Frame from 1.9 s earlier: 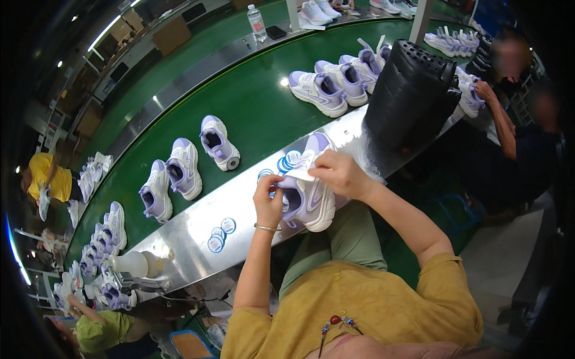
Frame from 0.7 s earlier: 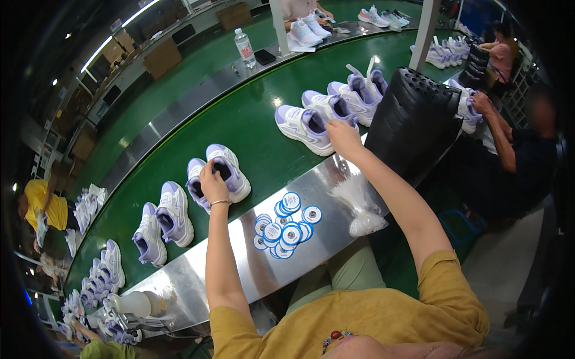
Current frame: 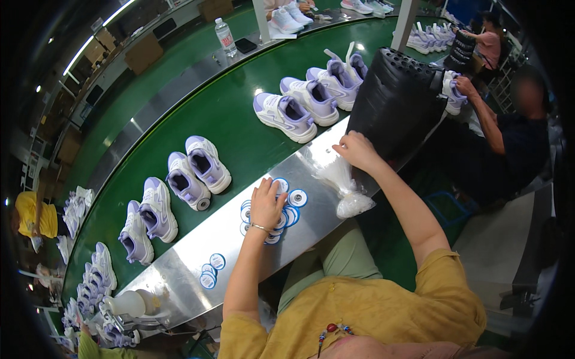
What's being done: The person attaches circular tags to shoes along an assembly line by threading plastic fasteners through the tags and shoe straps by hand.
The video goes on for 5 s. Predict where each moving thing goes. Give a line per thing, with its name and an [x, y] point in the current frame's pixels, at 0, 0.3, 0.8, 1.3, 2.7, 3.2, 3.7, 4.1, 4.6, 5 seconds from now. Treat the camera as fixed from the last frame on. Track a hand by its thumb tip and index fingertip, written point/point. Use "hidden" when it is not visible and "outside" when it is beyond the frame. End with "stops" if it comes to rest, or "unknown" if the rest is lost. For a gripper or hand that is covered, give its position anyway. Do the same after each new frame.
round blue and white tag: hidden hidden hidden hidden [297, 176] [300, 158] [303, 141] [305, 130] [310, 131] hidden
thin clear plastic fastener: hidden hidden [332, 123] [328, 165] [305, 175] [312, 137] [307, 125] [303, 118] [311, 118] [306, 116]
left hand: [284, 196]/[276, 183] [307, 195]/[304, 183] [357, 201]/[355, 186] [296, 187]/[289, 177] [301, 178]/[302, 179] [303, 143]/[304, 145] [300, 130]/[301, 129] [291, 125]/[292, 126] [306, 121]/[308, 124] [300, 123]/[302, 119]
right hand: [335, 147]/[342, 145] [329, 152]/[331, 151] [339, 125]/[335, 126] [329, 165]/[328, 165] [310, 179]/[310, 177] [324, 136]/[323, 134] [314, 121]/[313, 122] [319, 118]/[314, 114] [316, 112]/[315, 115] [308, 115]/[309, 116]

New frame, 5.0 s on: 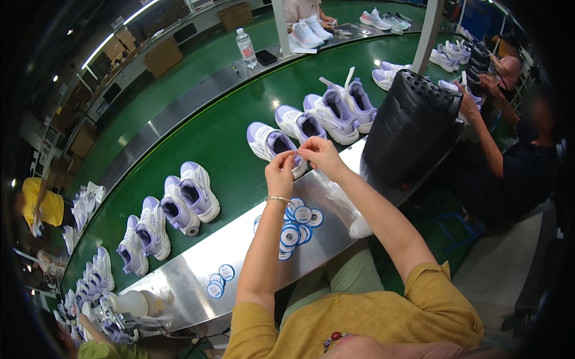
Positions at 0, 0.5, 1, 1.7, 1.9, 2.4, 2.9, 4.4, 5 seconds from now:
thin clear plastic fastener: hidden hidden hidden hidden hidden [352, 184] [358, 159] [335, 179] [357, 130]
left hand: [292, 158]/[294, 154] [293, 160]/[292, 149] [296, 162]/[294, 153] [334, 209]/[335, 205] [341, 212]/[343, 208] [374, 211]/[374, 204] [329, 199]/[323, 192] [334, 179]/[332, 182] [306, 148]/[293, 141]
right hand: [299, 152]/[300, 153] [295, 159]/[295, 159] [304, 157]/[303, 153] [347, 189]/[346, 187] [350, 193]/[350, 189] [354, 183]/[356, 182] [362, 159]/[358, 160] [340, 181]/[339, 180] [360, 133]/[359, 133]

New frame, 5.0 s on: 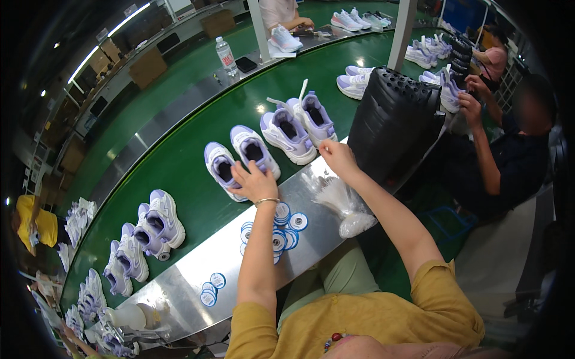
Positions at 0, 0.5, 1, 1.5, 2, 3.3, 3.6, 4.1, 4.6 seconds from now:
white and purple sneaker: [254, 152] [242, 152] [247, 154] stops
thin clear plastic fastener: [318, 148] [306, 146] [299, 146] [299, 140] [306, 143] [295, 147] hidden hidden hidden
left hand: [265, 170]/[252, 163] [272, 171]/[262, 159] [291, 152]/[289, 150] [288, 144]/[289, 145] [301, 145]/[302, 147] [299, 153]/[295, 143] [296, 151]/[293, 146] [296, 153]/[294, 150] [286, 154]/[285, 152]
right hand: [322, 151]/[321, 151] [312, 146]/[311, 146] [306, 147]/[307, 148] [313, 142]/[311, 138] [310, 139]/[309, 141] [298, 151]/[296, 148] [342, 128]/[331, 118] [518, 272]/[530, 261] [361, 111]/[350, 96]

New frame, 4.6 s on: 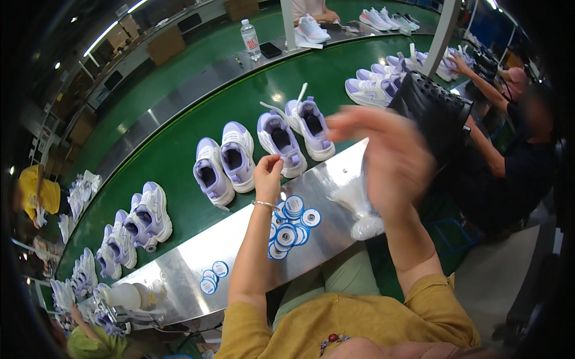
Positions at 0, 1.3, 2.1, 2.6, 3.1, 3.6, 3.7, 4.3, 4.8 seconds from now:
white and purple sneaker: [281, 143] [312, 194] [317, 193] [319, 191] [332, 195] [331, 198] [332, 198] [336, 193] [301, 174]
round blue and white tag: hidden hidden [329, 260] [331, 262] [333, 264] [335, 266] [334, 269] [332, 257] [331, 248]
left hand: [283, 160]/[283, 156] [310, 209]/[284, 183] [321, 218]/[292, 188] [326, 215]/[294, 185] [341, 223]/[306, 193] [342, 231]/[317, 199] [342, 231]/[318, 198] [344, 226]/[326, 203] [305, 205]/[288, 200]
right hand: [359, 143]/[348, 122] [337, 198]/[329, 192] unknown

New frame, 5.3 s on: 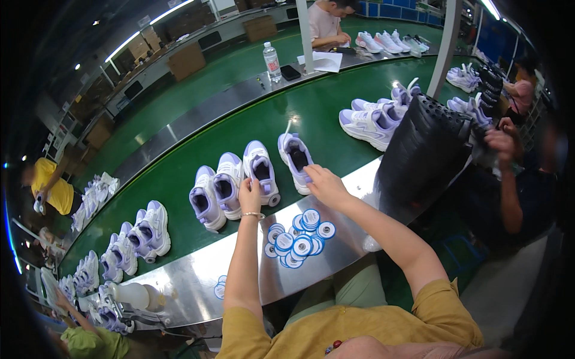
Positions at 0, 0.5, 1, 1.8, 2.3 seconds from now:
white and purple sneaker: [297, 162] [336, 179] [350, 229] [359, 226] [366, 227]
left hand: [255, 180]/[252, 181] [304, 211]/[292, 198] [340, 239]/[339, 218] [351, 233]/[335, 208] [347, 229]/[352, 223]
right hand: [311, 183]/[307, 172] [348, 220]/[346, 210] [367, 246]/[373, 227] [371, 238]/[363, 225] [366, 195]/[362, 184]

